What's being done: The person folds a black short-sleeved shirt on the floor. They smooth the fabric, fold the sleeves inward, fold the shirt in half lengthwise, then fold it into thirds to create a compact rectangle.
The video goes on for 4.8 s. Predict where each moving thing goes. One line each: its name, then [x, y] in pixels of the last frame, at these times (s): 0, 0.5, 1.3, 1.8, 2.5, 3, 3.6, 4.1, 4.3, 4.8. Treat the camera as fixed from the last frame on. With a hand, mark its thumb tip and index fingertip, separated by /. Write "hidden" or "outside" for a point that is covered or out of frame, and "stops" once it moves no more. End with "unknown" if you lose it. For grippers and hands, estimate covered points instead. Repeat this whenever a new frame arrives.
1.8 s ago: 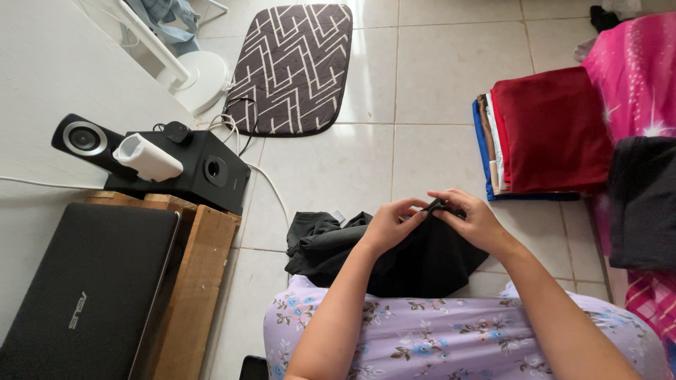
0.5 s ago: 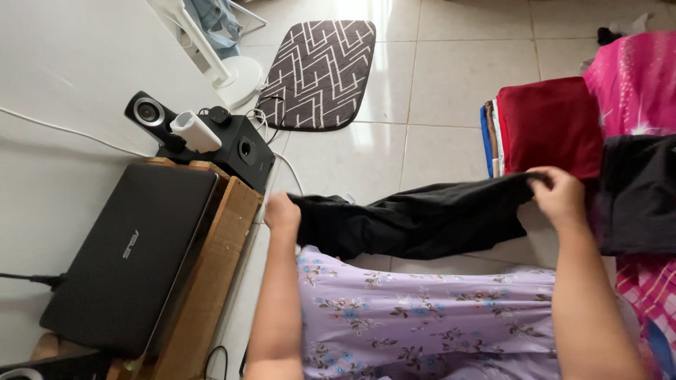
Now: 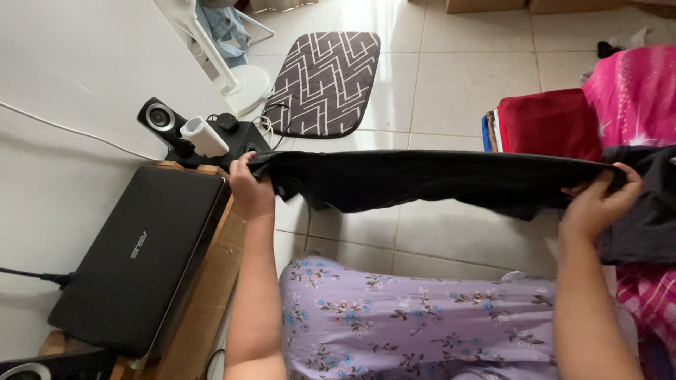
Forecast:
black short-sleeved shirt: [423, 176] [429, 200] [380, 179] [380, 186] [374, 177] stops
left hand: [264, 164]/[254, 153] [270, 159]/[278, 160] [279, 187]/[276, 178] [285, 203]/[274, 208] [432, 219]/[432, 208] [408, 200]/[409, 206] [411, 200]/[412, 207] [410, 198]/[408, 198] [408, 197]/[406, 197] [418, 201]/[419, 206]
right hand: [608, 170]/[615, 166] [602, 170]/[610, 165] [496, 230]/[488, 224] [458, 254]/[455, 247] [435, 220]/[431, 209] [514, 215]/[469, 218] [526, 201]/[471, 210] [498, 155]/[483, 156] [483, 195]/[484, 196] [476, 206]/[485, 198]

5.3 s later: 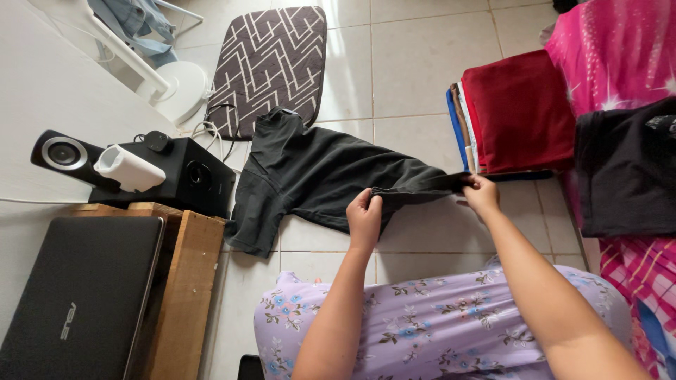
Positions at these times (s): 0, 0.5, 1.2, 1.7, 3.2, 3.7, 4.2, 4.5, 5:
black short-sleeved shirt: [343, 174] [341, 172] [342, 177] [343, 180] [360, 194] [371, 188] [368, 194] [366, 199] [379, 197]
left hand: [377, 196]/[382, 199] [374, 209]/[371, 202] [391, 243]/[398, 229] [387, 242]/[394, 223] [455, 270]/[459, 248] [423, 243]/[416, 235] [265, 211]/[267, 219] [259, 225]/[262, 233] [297, 183]/[288, 179]
right hand: [461, 187]/[458, 180] [453, 198]/[460, 180] [449, 192]/[454, 182] [457, 190]/[463, 187] [483, 194]/[478, 207] [485, 211]/[495, 211] [479, 196]/[520, 174] [457, 203]/[485, 180] [422, 206]/[427, 193]

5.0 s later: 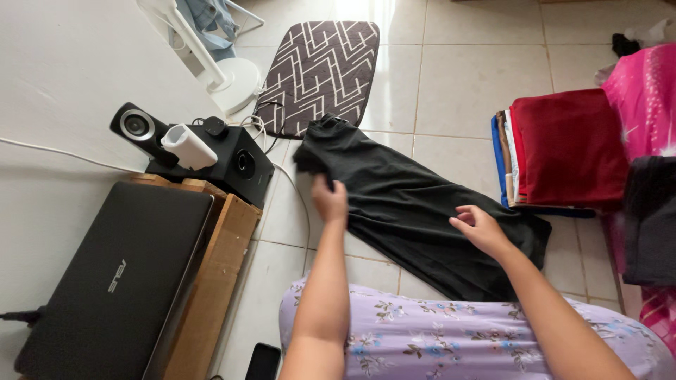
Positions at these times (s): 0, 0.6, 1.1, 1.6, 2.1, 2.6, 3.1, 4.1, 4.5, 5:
black short-sleeved shirt: [412, 206] [434, 201] [439, 208] [408, 205] [411, 201] [406, 204] [436, 197] [399, 189] [396, 184] [396, 189]
left hand: [336, 181]/[328, 176] [401, 222]/[405, 214] [408, 225]/[405, 218] [285, 190]/[290, 197] [281, 186]/[284, 188] [272, 193]/[284, 186] [240, 161]/[257, 151] [320, 201]/[302, 214] [318, 196]/[318, 204] [294, 207]/[293, 212]
right hand: [453, 221]/[459, 210] [429, 218]/[428, 227] [425, 241]/[434, 236] [445, 296]/[457, 280] [467, 278]/[468, 269] [486, 259]/[479, 254] [596, 173]/[604, 174] [523, 218]/[527, 211] [499, 257]/[524, 270] [541, 256]/[552, 251]

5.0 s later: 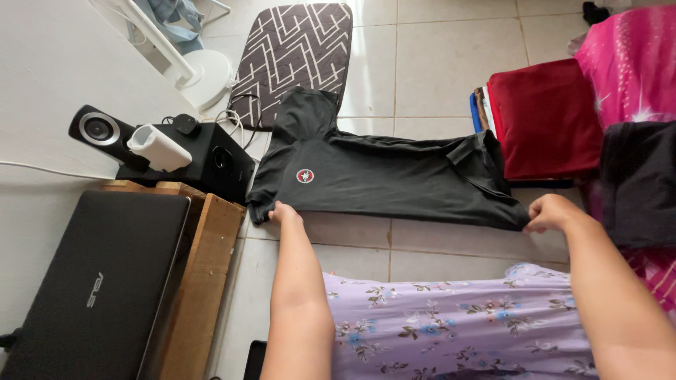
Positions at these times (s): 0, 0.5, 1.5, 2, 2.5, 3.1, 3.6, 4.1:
black short-sleeved shirt: [380, 177] [386, 184] [385, 185] [382, 192] [385, 193] [389, 188] [388, 201] [384, 186]
left hand: [278, 202]/[277, 207] [297, 200]/[288, 205] [293, 201]/[291, 208] [293, 202]/[269, 212] [355, 214]/[341, 196] [363, 174]/[367, 194] [348, 216]/[339, 216] [407, 214]/[398, 196]
right hand: [527, 235]/[537, 229] [510, 249]/[522, 243] [502, 205]/[531, 201] [495, 202]/[501, 193] [467, 208]/[473, 186] [441, 237]/[427, 214] [424, 296]/[421, 295] [457, 207]/[454, 199]

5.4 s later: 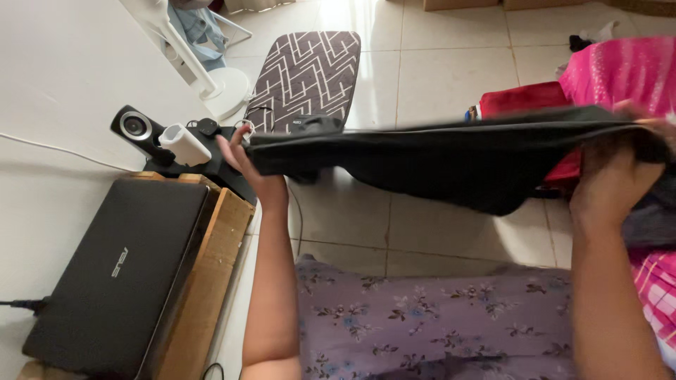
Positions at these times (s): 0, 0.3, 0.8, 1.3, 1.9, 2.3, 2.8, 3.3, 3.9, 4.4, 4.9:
black short-sleeved shirt: [433, 160] [398, 146] [385, 160] [371, 92] [363, 197] [365, 204] [363, 188] [366, 189] [371, 188] [393, 215] [387, 229]
left hand: [268, 141]/[245, 128] [244, 121]/[215, 114] [244, 99]/[240, 90] [222, 80]/[205, 75] [264, 259]/[263, 245] [267, 264]/[260, 258] [277, 170]/[275, 142] [323, 209]/[304, 225] [308, 221]/[299, 228] [326, 229]/[321, 234] [310, 210]/[295, 224]
right hand: [609, 123]/[624, 122] [658, 113]/outside [542, 77]/[542, 65] [635, 86]/[622, 80] [506, 234]/[509, 232] [540, 248]/[539, 245] [487, 136]/[494, 121] [471, 196]/[484, 197] [489, 191]/[497, 190] [523, 241]/[530, 238] [454, 227]/[459, 213]

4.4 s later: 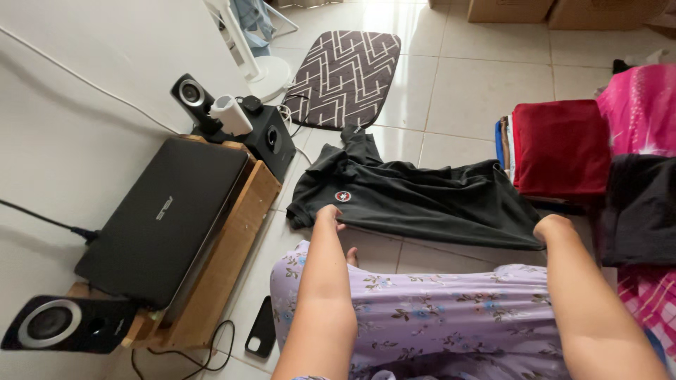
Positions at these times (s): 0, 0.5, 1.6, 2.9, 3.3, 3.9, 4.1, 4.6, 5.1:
black short-sleeved shirt: [412, 201] [406, 211] [407, 218] [411, 208] [410, 206] [410, 206] [410, 194] [411, 202] [411, 208]
left hand: [347, 206]/[341, 211] [335, 185]/[319, 197] [318, 166]/[317, 182] [430, 181]/[435, 177] [360, 186]/[351, 186] [304, 230]/[301, 232] [298, 198]/[295, 202] [309, 235]/[305, 236] [334, 162]/[328, 160]
right hand: [537, 239]/[544, 238] [470, 216]/[477, 204] [431, 224]/[432, 222] [426, 196]/[427, 191] [427, 185]/[426, 185] [423, 189]/[424, 191] [422, 189]/[425, 192] [416, 178]/[414, 175] [404, 185]/[404, 182]

